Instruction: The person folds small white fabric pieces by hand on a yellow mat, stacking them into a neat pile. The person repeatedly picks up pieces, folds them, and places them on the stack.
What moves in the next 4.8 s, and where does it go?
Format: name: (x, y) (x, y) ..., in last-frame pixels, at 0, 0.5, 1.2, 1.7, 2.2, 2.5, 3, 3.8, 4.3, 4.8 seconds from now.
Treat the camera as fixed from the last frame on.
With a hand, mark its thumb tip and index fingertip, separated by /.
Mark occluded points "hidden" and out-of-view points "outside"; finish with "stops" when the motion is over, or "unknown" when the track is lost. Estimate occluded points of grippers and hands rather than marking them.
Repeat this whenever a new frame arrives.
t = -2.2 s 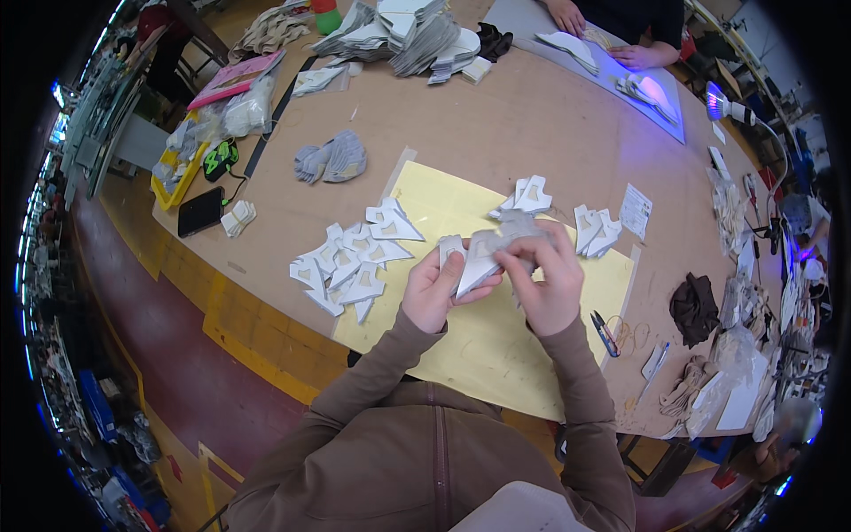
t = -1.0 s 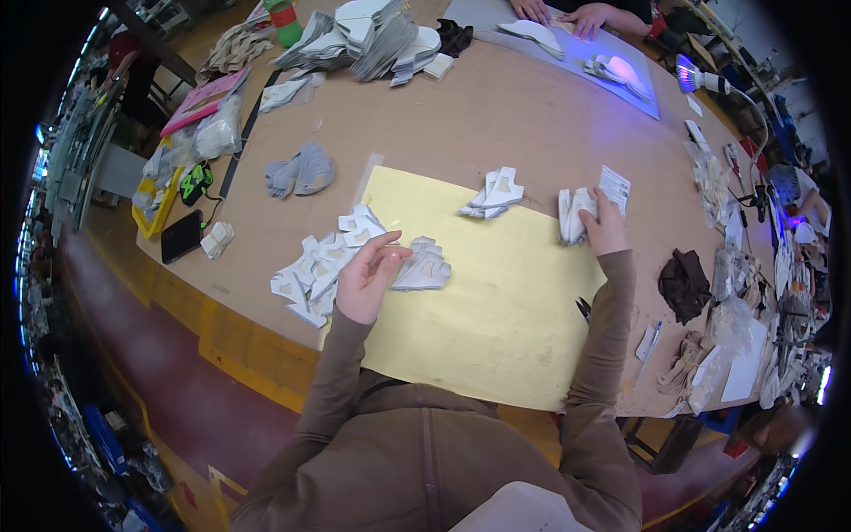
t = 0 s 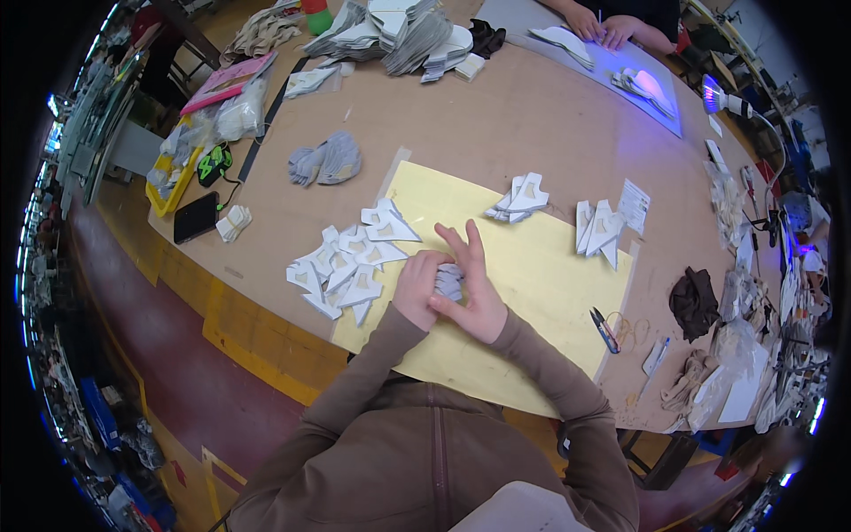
bunch of white fabric cutouts: (448, 281) (462, 293) (436, 253) (442, 257) (430, 243) (444, 255) (443, 255) (444, 257) (442, 256) (418, 248)
small bunch of white fabric cutouts: hidden hidden (520, 227) (484, 275) (491, 255) (493, 253) (500, 244) (500, 247) (502, 244) (523, 201)
left hand: (445, 288)/(448, 256) (459, 291)/(478, 262) (439, 260)/(432, 225) (447, 264)/(434, 228) (434, 257)/(419, 227) (454, 266)/(440, 233) (448, 264)/(441, 231) (445, 262)/(441, 230) (443, 263)/(435, 231) (417, 256)/(407, 226)
right hand: (429, 300)/(459, 225) (473, 272)/(474, 252) (535, 233)/(535, 220) (475, 270)/(489, 263) (499, 258)/(513, 257) (495, 259)/(506, 229) (505, 246)/(517, 210) (507, 250)/(519, 250) (508, 244)/(517, 212) (526, 208)/(532, 186)

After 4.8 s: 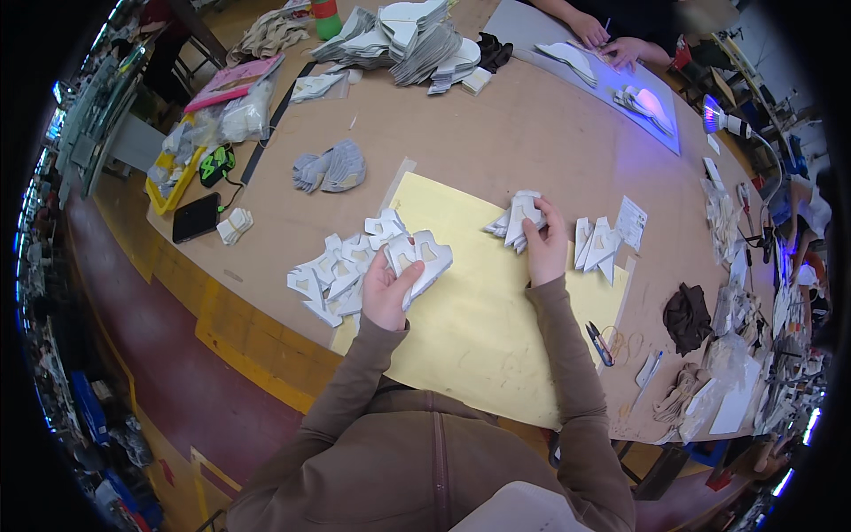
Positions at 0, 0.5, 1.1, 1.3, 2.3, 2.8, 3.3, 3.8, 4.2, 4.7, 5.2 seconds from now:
bunch of white fabric cutouts: (420, 259) (432, 258) (443, 266) (449, 265) (446, 263) (435, 272) hidden hidden hidden hidden hidden
small bunch of white fabric cutouts: (524, 215) (494, 194) (494, 194) (494, 194) hidden hidden hidden hidden hidden hidden hidden
white fabric piece: hidden hidden hidden hidden (489, 249) (470, 259) (478, 279) (600, 240) (598, 242) hidden hidden
white fabric piece: hidden hidden hidden hidden hidden hidden (389, 235) (401, 238) (457, 291) (481, 258) (492, 204)
left hand: (418, 267)/(409, 237) (429, 273)/(420, 233) (444, 276)/(438, 235) (448, 276)/(440, 236) (439, 265)/(442, 249) (439, 263)/(450, 247) (461, 282)/(465, 255) (391, 240)/(380, 221) (455, 273)/(458, 259) (367, 246)/(368, 228) (373, 271)/(365, 259)
right hand: (526, 222)/(532, 201) (482, 236)/(489, 209) (619, 236)/(625, 223) (565, 253)/(567, 231) (513, 237)/(510, 230) (494, 254)/(491, 242) (503, 275)/(505, 261) (620, 236)/(625, 223) (502, 282)/(498, 258) (502, 257)/(501, 231) (512, 216)/(513, 193)

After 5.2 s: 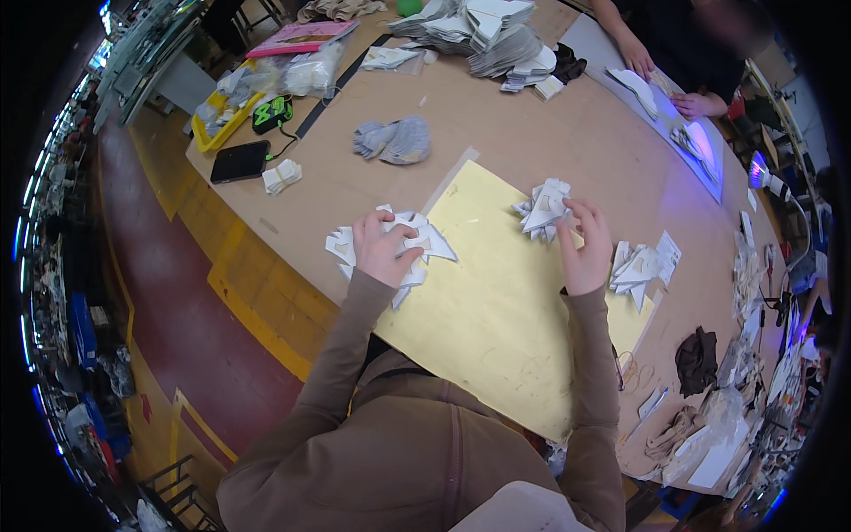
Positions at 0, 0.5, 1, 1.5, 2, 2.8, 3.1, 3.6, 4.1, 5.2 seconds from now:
white fabric piece: (428, 239) (492, 280) (540, 244) hidden hidden hidden hidden hidden hidden hidden
white fabric piece: hidden (440, 233) (439, 246) (492, 278) (544, 206) hidden hidden hidden hidden hidden
white fabric piece: hidden hidden hidden hidden (422, 284) (438, 287) (446, 284) (503, 255) hidden hidden
few white fabric cutouts: hidden hidden hidden hidden hidden (389, 230) (389, 230) (393, 233) (429, 229) (478, 266)
left hand: (414, 250)/(409, 236) (469, 272)/(465, 253) (439, 251)/(434, 219) (479, 264)/(486, 234) (386, 258)/(386, 244) (416, 285)/(409, 278) (411, 285)/(402, 278) (382, 241)/(370, 227) (434, 230)/(427, 212) (474, 274)/(475, 252)
right hand: (562, 224)/(567, 203) (511, 276)/(509, 256) (557, 256)/(558, 234) (508, 276)/(510, 265) (560, 205)/(567, 184) (456, 296)/(457, 286) (475, 284)/(475, 279) (525, 255)/(523, 246) (548, 243)/(557, 218) (550, 254)/(550, 244)

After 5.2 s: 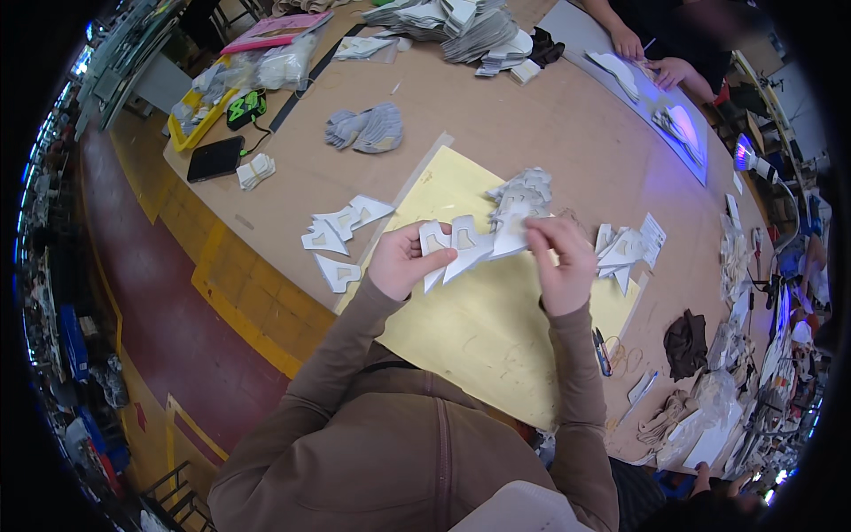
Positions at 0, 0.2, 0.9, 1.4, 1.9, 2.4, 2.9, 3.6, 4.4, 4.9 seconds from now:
few white fabric cutouts: (456, 247) (460, 253) (473, 257) (458, 250) hidden hidden hidden hidden hidden hidden
white fabric piece: (371, 209) (371, 209) (371, 209) (371, 209) (371, 209) (371, 209) (433, 208) (585, 213) hidden hidden
few white fabric cutouts: (327, 233) (327, 233) (327, 233) (327, 233) (327, 233) (327, 233) (327, 233) (327, 233) (410, 229) (490, 275)
left hand: (452, 255)/(453, 233) (461, 259)/(466, 239) (463, 257)/(465, 226) (440, 274)/(445, 251) (449, 268)/(451, 257) (423, 224)/(417, 200) (425, 218)/(417, 199) (442, 264)/(445, 256) (407, 222)/(402, 204) (479, 277)/(481, 254)
right hand: (530, 233)/(529, 222) (500, 246)/(502, 239) (508, 242)/(506, 230) (475, 254)/(476, 236) (549, 242)/(545, 232) (624, 241)/(619, 228) (505, 263)/(502, 249) (605, 225)/(603, 214) (620, 240)/(620, 219) (496, 253)/(496, 240)

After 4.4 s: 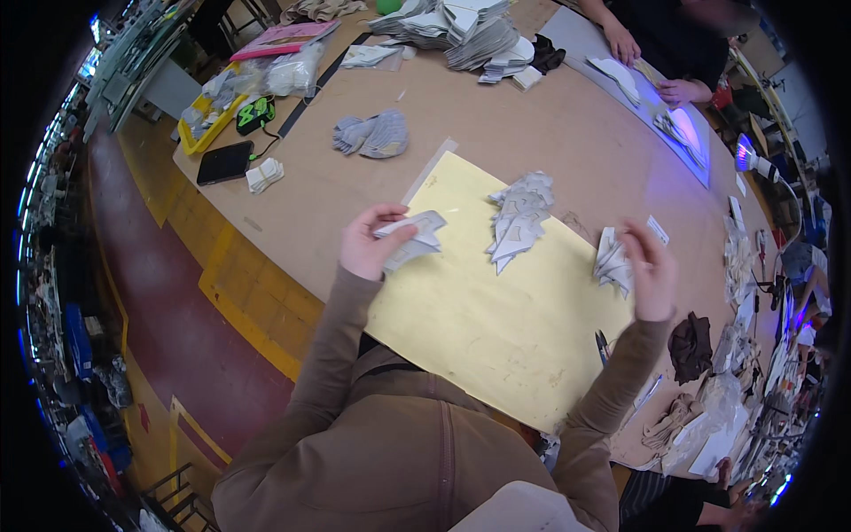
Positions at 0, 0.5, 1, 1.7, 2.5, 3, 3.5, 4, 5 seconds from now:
stack of white fabric pieces: (520, 215) (520, 215) (520, 215) (520, 215) (520, 215) (520, 215) (519, 224) (520, 247) (506, 226)
few white fabric cutouts: (414, 237) (492, 282) (456, 254) (454, 268) hidden hidden hidden hidden hidden
white fabric piece: (342, 275) (342, 275) (342, 275) (342, 275) (387, 293) (514, 260) hidden hidden hidden
left hand: (411, 230)/(406, 213) (482, 284)/(484, 262) (450, 259)/(454, 228) (448, 270)/(457, 245) (390, 287)/(391, 273) (481, 274)/(479, 259) (503, 275)/(498, 210) (513, 275)/(508, 211) (498, 243)/(496, 191)
right hand: (621, 246)/(620, 225) (498, 260)/(498, 248) (526, 251)/(521, 235) (525, 252)/(526, 221) (539, 251)/(546, 214) (537, 259)/(536, 237) (547, 208)/(562, 176) (515, 246)/(518, 216) (477, 254)/(533, 204)

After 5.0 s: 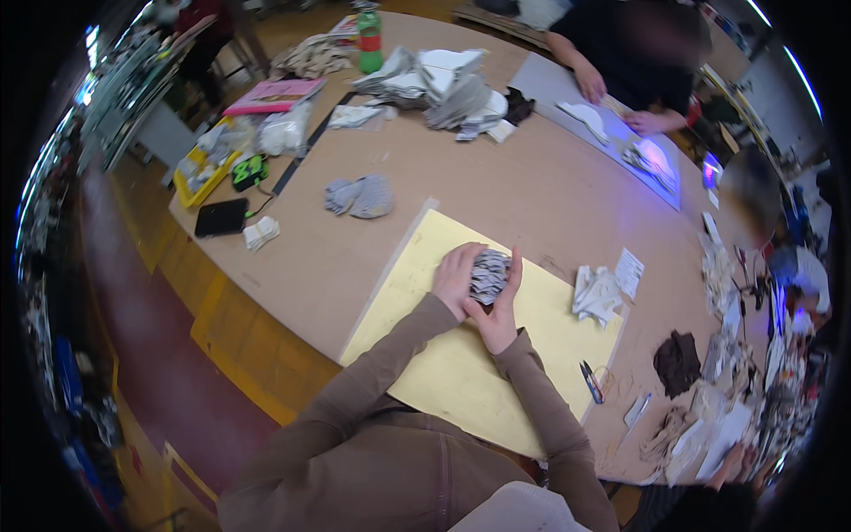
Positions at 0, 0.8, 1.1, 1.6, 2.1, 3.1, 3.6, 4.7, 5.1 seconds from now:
stack of white fabric pieces: (488, 275) (475, 275) (468, 267) (470, 282) (457, 273) (451, 280) stops
left hand: (481, 291)/(477, 243) (492, 295)/(476, 233) (481, 291)/(466, 242) (478, 310)/(469, 245) (460, 277)/(447, 240) (455, 306)/(434, 246) (461, 306)/(432, 239) (462, 305)/(452, 248) (462, 312)/(432, 243)
right hand: (462, 303)/(512, 253) (495, 280)/(517, 232) (501, 276)/(537, 239) (475, 283)/(505, 242) (441, 296)/(482, 247) (431, 305)/(464, 251) (465, 284)/(470, 260) (454, 301)/(483, 249) (448, 302)/(481, 248)

